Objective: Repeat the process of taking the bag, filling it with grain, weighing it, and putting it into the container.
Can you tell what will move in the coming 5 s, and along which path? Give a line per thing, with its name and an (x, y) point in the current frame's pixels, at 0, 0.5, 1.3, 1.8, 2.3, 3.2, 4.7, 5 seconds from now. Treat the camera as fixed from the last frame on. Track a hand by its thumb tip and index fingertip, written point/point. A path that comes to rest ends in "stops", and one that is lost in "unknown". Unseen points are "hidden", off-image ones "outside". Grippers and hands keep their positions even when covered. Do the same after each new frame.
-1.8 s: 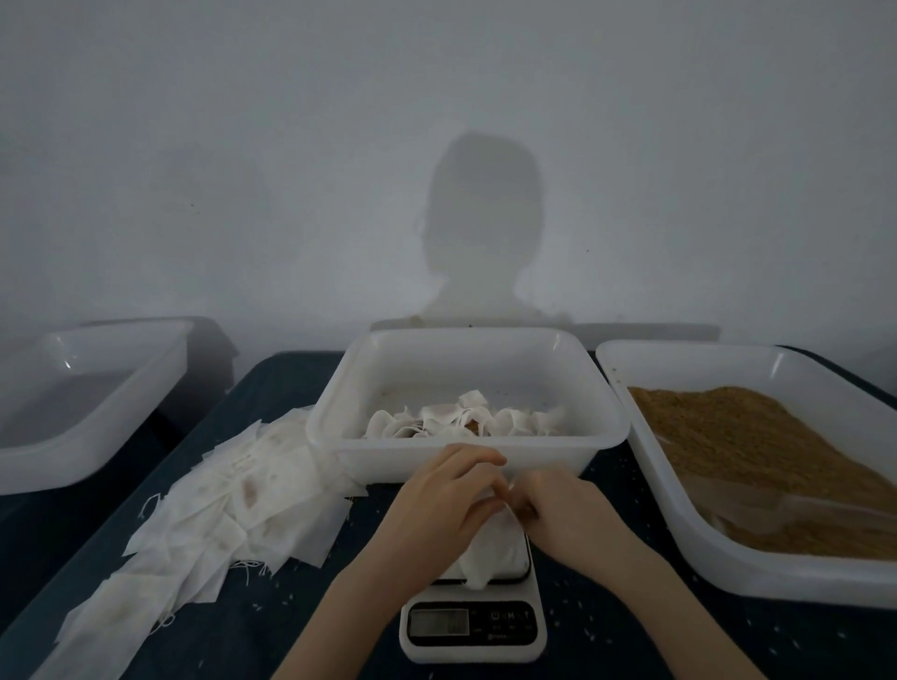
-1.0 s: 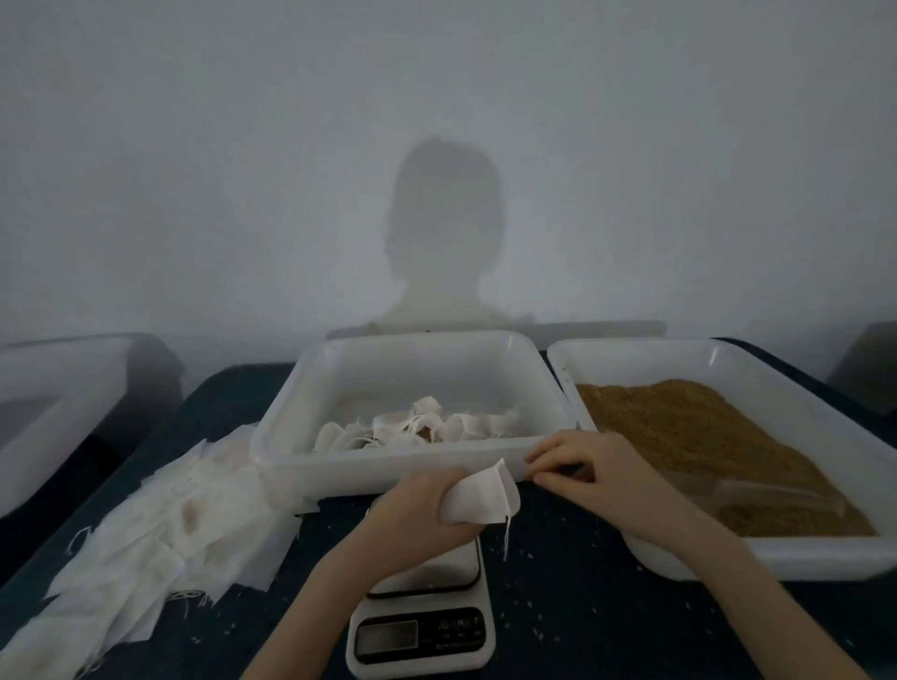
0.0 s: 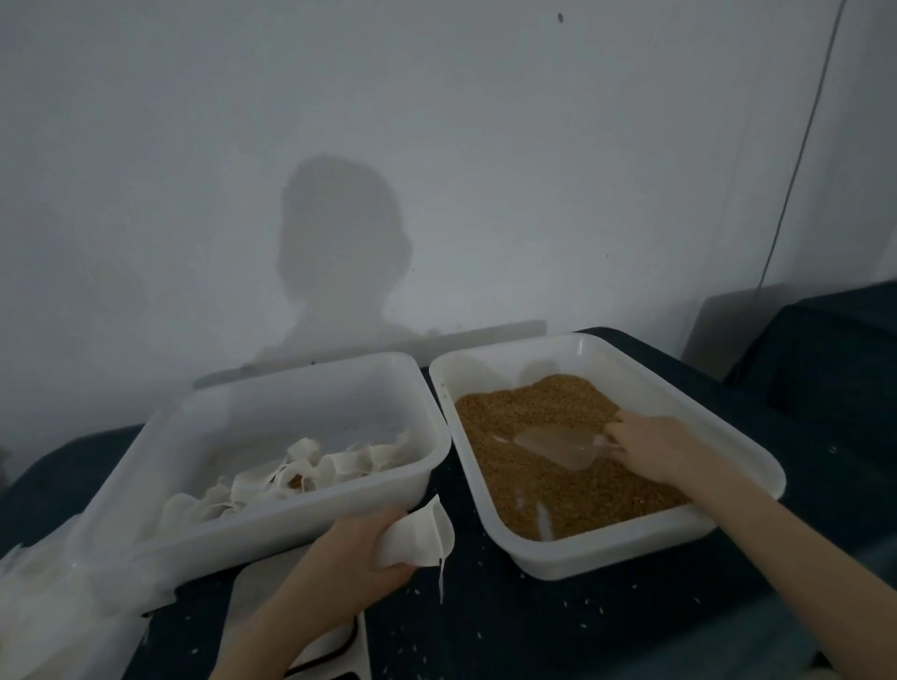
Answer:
small white drawstring bag: (413, 538) (412, 545) (399, 551) (401, 548) (368, 528) (310, 557) (339, 527) (331, 527)
clear plastic scoop: (572, 447) (622, 415) (562, 484) (549, 453) (468, 486) (373, 513) (328, 465) (358, 466)
left hand: (422, 554)/(426, 529) (421, 560)/(417, 545) (410, 569)/(410, 539) (410, 570)/(402, 563) (384, 549)/(378, 532) (341, 565)/(324, 489) (372, 524)/(329, 496) (363, 529)/(317, 476)
right hand: (603, 444)/(607, 443) (650, 395)/(631, 400) (607, 475)/(571, 468) (607, 458)/(571, 446) (526, 469)/(487, 456) (434, 483)/(396, 471) (381, 400)/(369, 427) (438, 407)/(373, 404)

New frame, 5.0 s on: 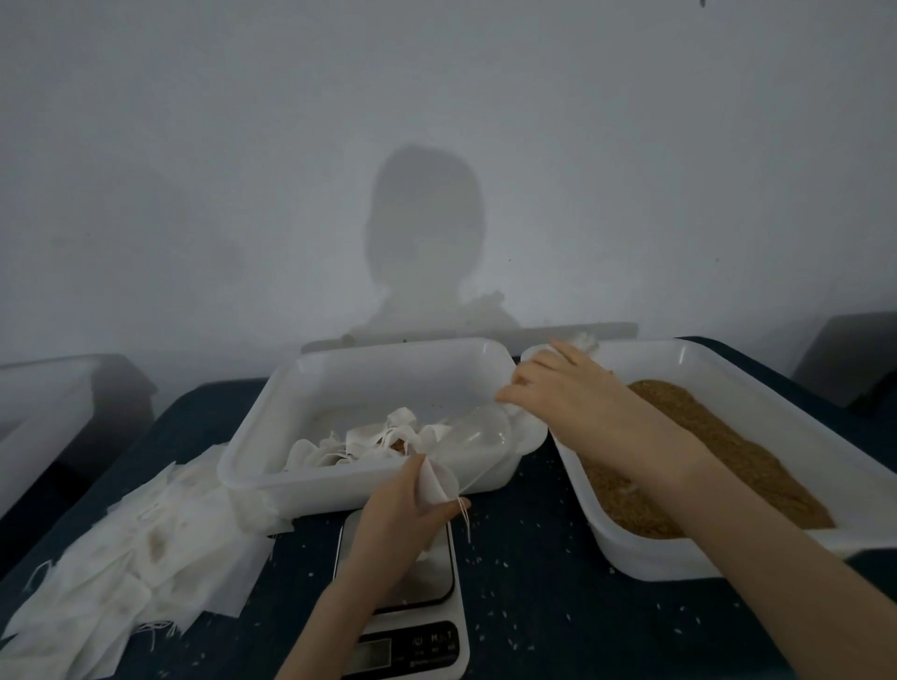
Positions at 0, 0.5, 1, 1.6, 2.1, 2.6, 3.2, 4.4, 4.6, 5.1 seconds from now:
small white drawstring bag: (436, 489) (476, 491) (483, 494) (475, 495) (484, 498) (494, 505) (486, 503) (479, 501) (481, 503) (478, 493)
clear plastic scoop: (481, 435) (649, 444) (721, 489) (665, 474) (657, 455) (737, 451) (677, 475) (554, 474) (549, 471) (533, 446)
left hand: (466, 496)/(423, 442) (510, 511)/(490, 469) (519, 515)/(501, 475) (508, 513)/(490, 475) (519, 516)/(502, 476) (529, 523)/(511, 481) (519, 520)/(507, 483) (515, 519)/(502, 476) (518, 521)/(499, 475) (511, 504)/(495, 462)
right hand: (551, 392)/(487, 382) (708, 432)/(666, 424) (763, 447)/(760, 466) (708, 469)/(682, 467) (706, 454)/(675, 437) (805, 431)/(749, 423) (727, 465)/(695, 456) (612, 454)/(572, 434) (602, 438)/(560, 420) (592, 402)/(534, 393)

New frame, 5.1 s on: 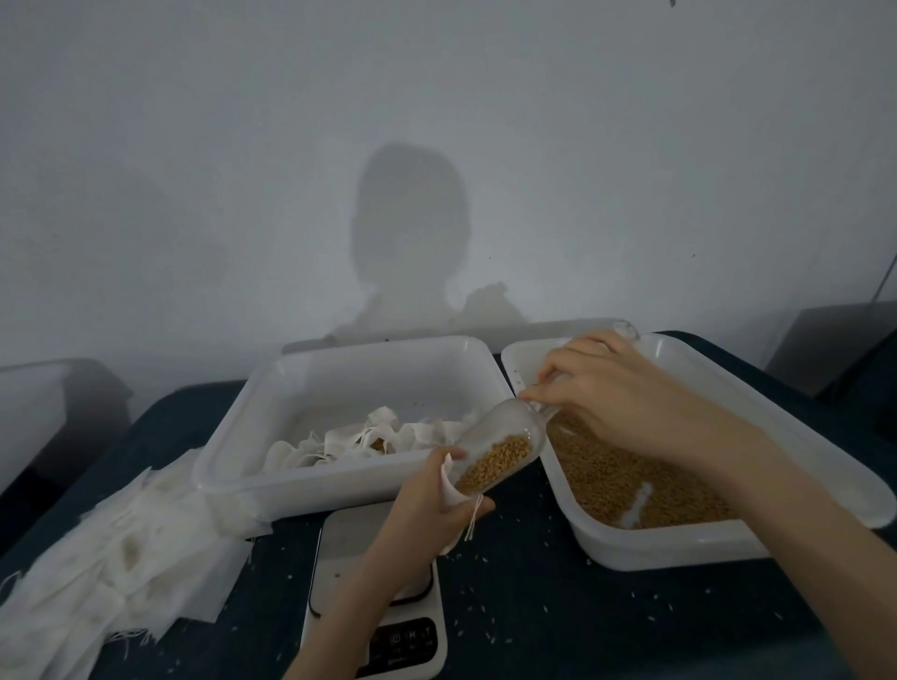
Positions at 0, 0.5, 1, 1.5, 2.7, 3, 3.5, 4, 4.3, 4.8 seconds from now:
small white drawstring bag: (455, 489) (451, 480) (446, 475) (444, 479) (377, 532) (375, 529) (367, 534) stops
clear plastic scoop: (506, 442) (494, 417) (520, 427) (603, 444) (629, 473) stops
left hand: (488, 500)/(472, 459) (478, 480)/(466, 444) (470, 471)/(460, 442) (470, 469)/(466, 442) (358, 522)/(383, 524) (362, 523)/(376, 513) (281, 526)/(298, 524) (284, 534)/(300, 527) stops
right hand: (564, 396)/(507, 389) (568, 368)/(499, 366) (579, 410)/(541, 394) (647, 463)/(636, 450) (444, 498)/(435, 497) (450, 505)/(436, 504) (461, 493)/(447, 494) (458, 495)/(444, 496) (457, 496)/(443, 497) (452, 501)/(435, 502)

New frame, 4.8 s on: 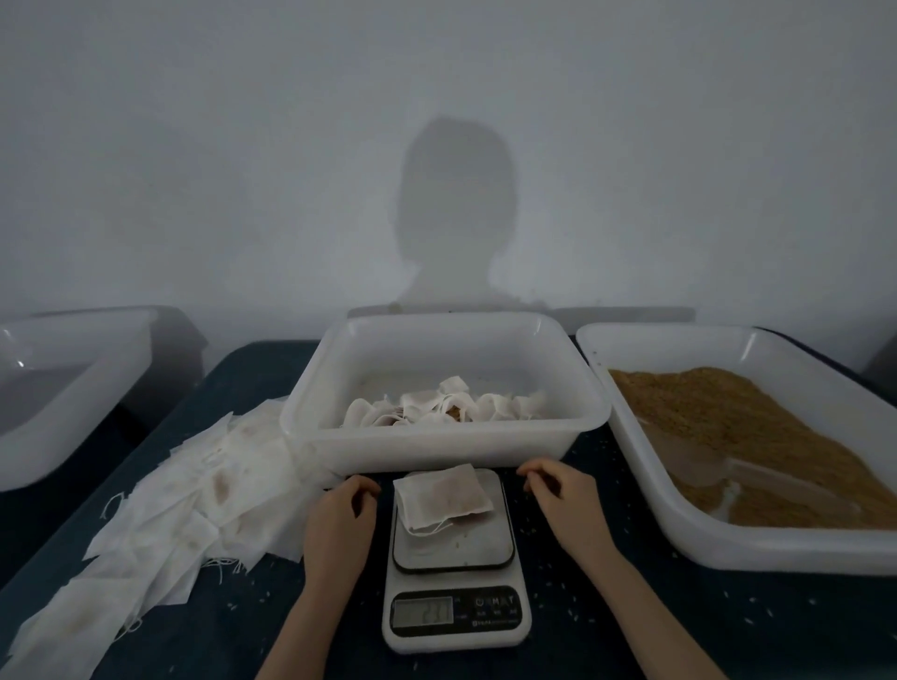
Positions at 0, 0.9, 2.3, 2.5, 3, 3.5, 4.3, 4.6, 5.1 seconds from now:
small white drawstring bag: (442, 498) (423, 510) hidden hidden hidden hidden hidden hidden hidden
small white drawstring bag: hidden hidden hidden hidden (287, 512) (313, 473) (447, 491) (473, 473) (469, 499)
left hand: (363, 493)/(375, 486) (367, 499)/(381, 493) (317, 490)/(325, 471) (270, 484)/(273, 464) (254, 515)/(285, 495) (314, 471)/(319, 444) (435, 494)/(451, 462) (454, 482)/(454, 471) (470, 461)/(474, 460)
right hand: (528, 476)/(514, 474) (411, 498)/(407, 496) (455, 451)/(455, 456) (455, 481)/(447, 487) (415, 506)/(403, 513) (364, 481)/(341, 496) (430, 465)/(455, 482) (469, 449)/(473, 468) (487, 460)/(465, 473)

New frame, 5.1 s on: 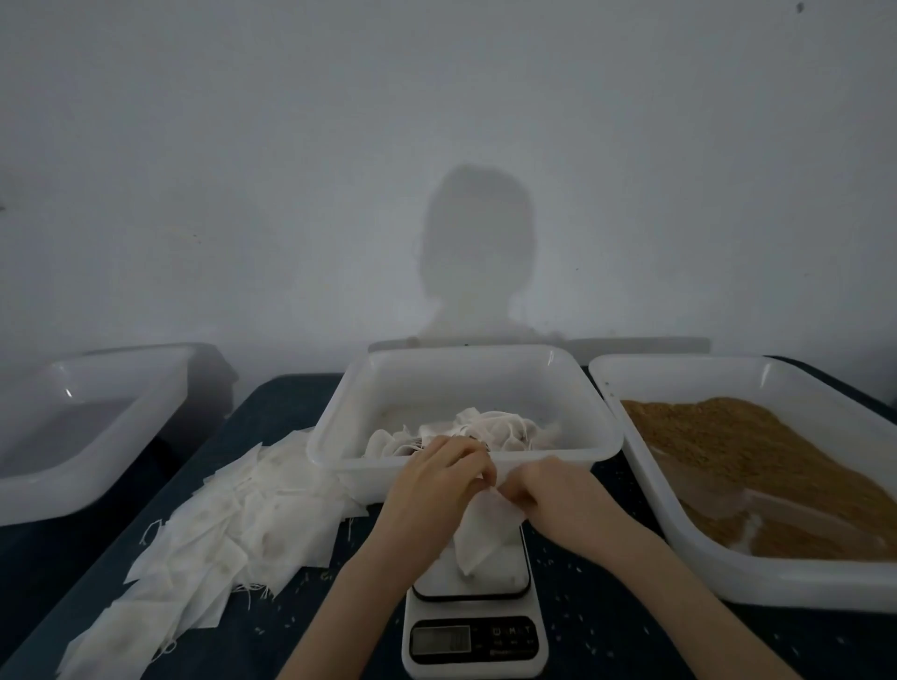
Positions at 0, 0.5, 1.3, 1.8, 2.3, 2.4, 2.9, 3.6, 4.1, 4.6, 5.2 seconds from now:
small white drawstring bag: (485, 527) (509, 516) (585, 503) (575, 504) (579, 506) (579, 505) (580, 510) (549, 492) (523, 495) (531, 515) (525, 511)
clear plastic scoop: (737, 499) (737, 499) (713, 491) (744, 485) (750, 530) (754, 531) (747, 465) (687, 440) (622, 471) (605, 486) (591, 464)
left hand: (485, 490)/(489, 489) (536, 557)/(527, 486) (597, 522)/(604, 504) (584, 519)/(601, 510) (584, 517)/(585, 530) (584, 515)/(587, 531) (594, 522)/(602, 532) (559, 513)/(556, 516) (536, 511)/(527, 496) (567, 531)/(542, 466) (563, 520)/(533, 464)
right hand: (502, 489)/(480, 501) (531, 502)/(506, 507) (773, 508)/(772, 490) (809, 468)/(791, 467) (811, 518)/(787, 515) (820, 518)/(785, 508) (836, 478)/(803, 460) (761, 452)/(736, 431) (692, 465)/(668, 443) (667, 472)/(639, 451) (649, 424)/(606, 410)

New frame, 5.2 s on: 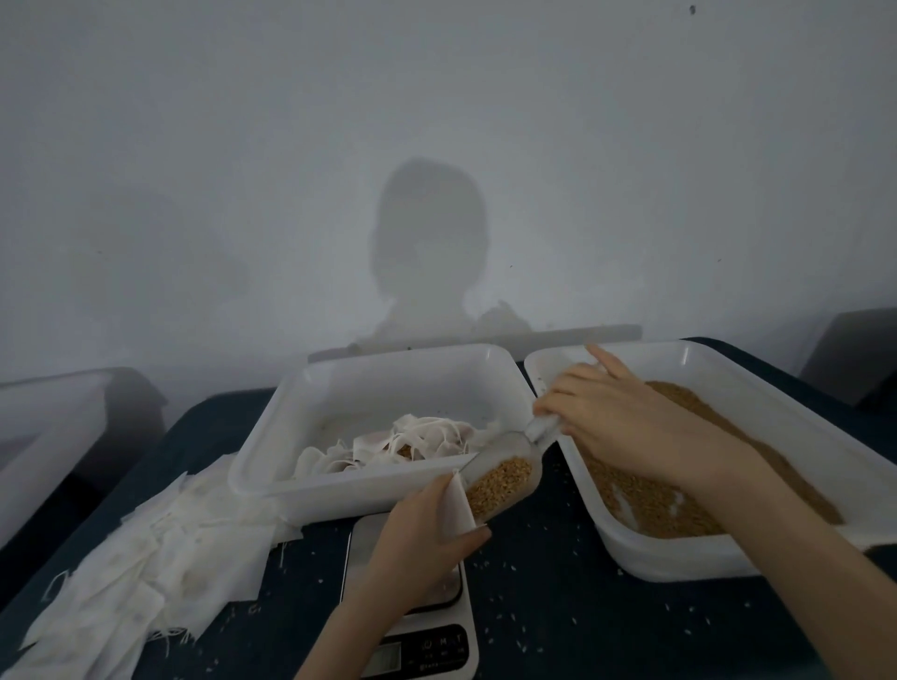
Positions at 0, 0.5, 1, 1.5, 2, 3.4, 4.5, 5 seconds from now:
small white drawstring bag: (457, 516) (453, 502) (446, 496) (437, 501) (404, 537) (391, 541) (391, 541) (371, 545)
clear plastic scoop: (507, 467) (487, 437) (516, 441) (654, 450) (629, 463) (643, 475) stops
left hand: (489, 523)/(461, 469) (489, 509)/(459, 488) (470, 499)/(458, 478) (459, 505)/(462, 493) (400, 525)/(403, 530) (305, 543)/(321, 537) stops
right hand: (563, 421)/(523, 410) (534, 375)/(499, 387) (587, 404)/(551, 387) (705, 462)/(707, 464) (639, 445)/(638, 440) (496, 509)/(491, 529) (456, 504)/(445, 515) (355, 537)/(355, 520)

